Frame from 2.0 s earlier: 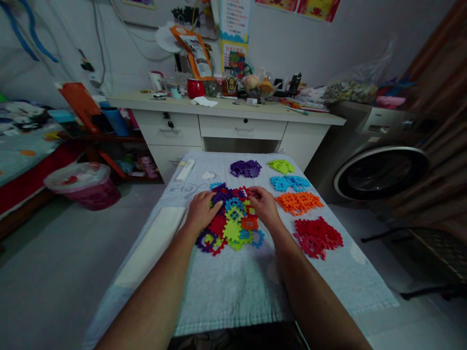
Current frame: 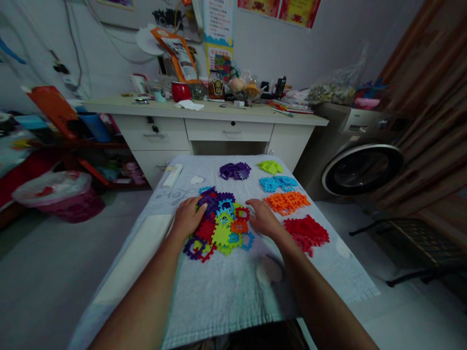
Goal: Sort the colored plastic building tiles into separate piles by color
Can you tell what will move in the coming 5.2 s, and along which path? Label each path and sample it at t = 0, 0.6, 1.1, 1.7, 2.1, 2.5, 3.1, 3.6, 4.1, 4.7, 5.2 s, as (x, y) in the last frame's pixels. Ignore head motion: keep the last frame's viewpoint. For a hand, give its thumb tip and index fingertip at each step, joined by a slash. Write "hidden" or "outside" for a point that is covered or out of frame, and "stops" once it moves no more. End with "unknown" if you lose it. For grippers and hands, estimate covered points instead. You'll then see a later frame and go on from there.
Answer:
red square frame tile: (243, 213) (252, 207) (292, 224) (288, 226) stops
orange square tile: (239, 226) (239, 226) (239, 226) (239, 226) (239, 226) (239, 221) (250, 219) (272, 202) (297, 194) hidden hidden
right hand: (252, 217)/(245, 206) (257, 217)/(252, 205) (301, 233)/(292, 220) (273, 229)/(265, 217) (245, 233)/(237, 225) (246, 223)/(241, 224) (252, 224)/(249, 210) (273, 209)/(268, 198) (301, 199)/(295, 191) (280, 198)/(275, 190) (240, 218)/(238, 209)

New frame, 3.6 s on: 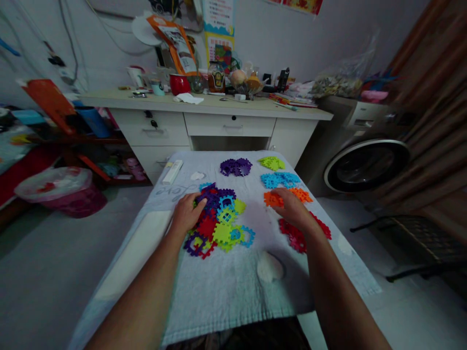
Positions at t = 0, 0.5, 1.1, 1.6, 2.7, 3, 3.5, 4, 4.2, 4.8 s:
orange square tile: (273, 198) (299, 191) hidden hidden hidden hidden hidden hidden hidden hidden
lime green tile: (239, 206) (239, 206) (239, 206) (240, 207) (247, 208) (255, 207) (273, 160) stops
right hand: (274, 206)/(269, 194) (303, 196)/(297, 187) (282, 195)/(277, 187) (241, 215)/(239, 205) (255, 217)/(245, 201) (261, 210)/(253, 202) (275, 163)/(275, 159) (277, 161)/(275, 158) (279, 162)/(276, 158) (279, 164)/(275, 160)

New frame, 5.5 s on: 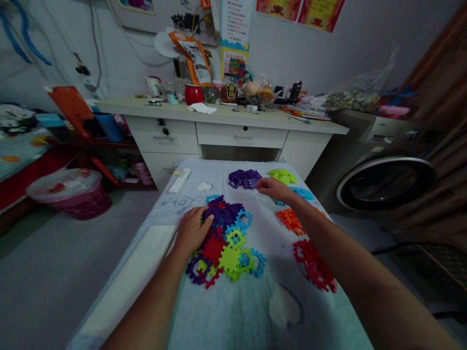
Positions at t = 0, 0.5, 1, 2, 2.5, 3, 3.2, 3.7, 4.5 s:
light blue frame tile: (244, 219) (248, 214) (254, 221) (293, 191) (296, 189) (289, 192) (289, 192) (289, 192) hidden
right hand: (261, 191)/(257, 189) (257, 214)/(251, 212) (260, 230)/(253, 216) (296, 197)/(290, 189) (301, 193)/(294, 189) (299, 197)/(291, 195) (297, 197)/(291, 195) (297, 196)/(290, 194) (241, 216)/(234, 208)

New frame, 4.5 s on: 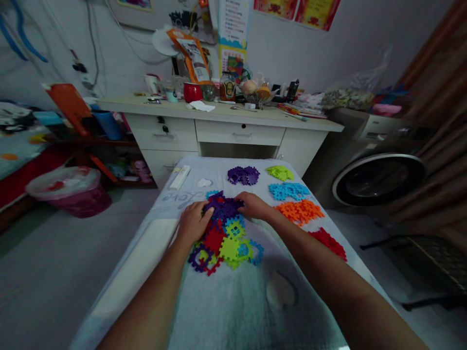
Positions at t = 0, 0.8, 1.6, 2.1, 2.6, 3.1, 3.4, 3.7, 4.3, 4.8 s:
purple plastic tile: (235, 204) (247, 201) (242, 178) hidden hidden hidden hidden hidden hidden hidden
purple window tile: hidden hidden (236, 206) (236, 205) (236, 205) (242, 192) (243, 197) (246, 188) (246, 172) hidden
right hand: (240, 210)/(234, 203) (258, 206)/(246, 196) (243, 185)/(240, 179) (241, 205)/(237, 201) (244, 207)/(242, 206) (248, 194)/(247, 191) (249, 202)/(245, 195) (247, 197)/(247, 188) (246, 174)/(247, 171) (225, 199)/(218, 193)

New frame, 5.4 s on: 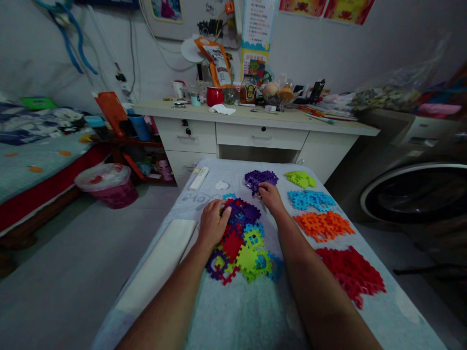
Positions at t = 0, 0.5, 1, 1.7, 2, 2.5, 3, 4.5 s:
purple triangle tile: (256, 192) (246, 177) (239, 180) stops
small purple tile: hidden hidden (241, 203) (244, 199) (244, 199) (249, 186) hidden hidden
left hand: (229, 208)/(228, 204) (228, 211)/(223, 208) (231, 215)/(227, 208) (236, 218)/(234, 207) (235, 218)/(234, 206) (235, 217)/(234, 208) (235, 218)/(234, 209) (236, 238)/(234, 215)
right hand: (260, 190)/(255, 187) (251, 179)/(248, 176) (253, 185)/(250, 179) (249, 201)/(243, 196) (247, 205)/(247, 198) (249, 188)/(247, 189) unknown

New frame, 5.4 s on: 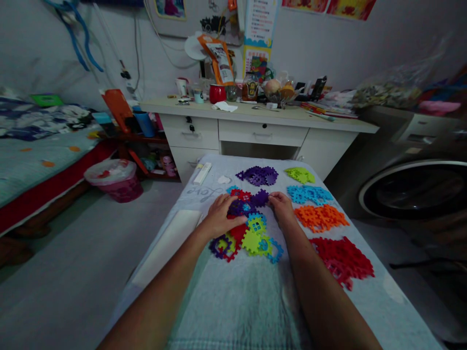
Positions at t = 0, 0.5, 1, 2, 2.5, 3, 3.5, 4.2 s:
solid purple square tile: (260, 198) (260, 171) hidden hidden hidden hidden hidden hidden
red window tile: (244, 196) (244, 196) (244, 196) (250, 185) (270, 184) (340, 237) (358, 253) hidden
left hand: (243, 221)/(238, 201) (236, 201)/(233, 194) stops
right hand: (268, 196)/(270, 197) (265, 171)/(269, 169) unknown

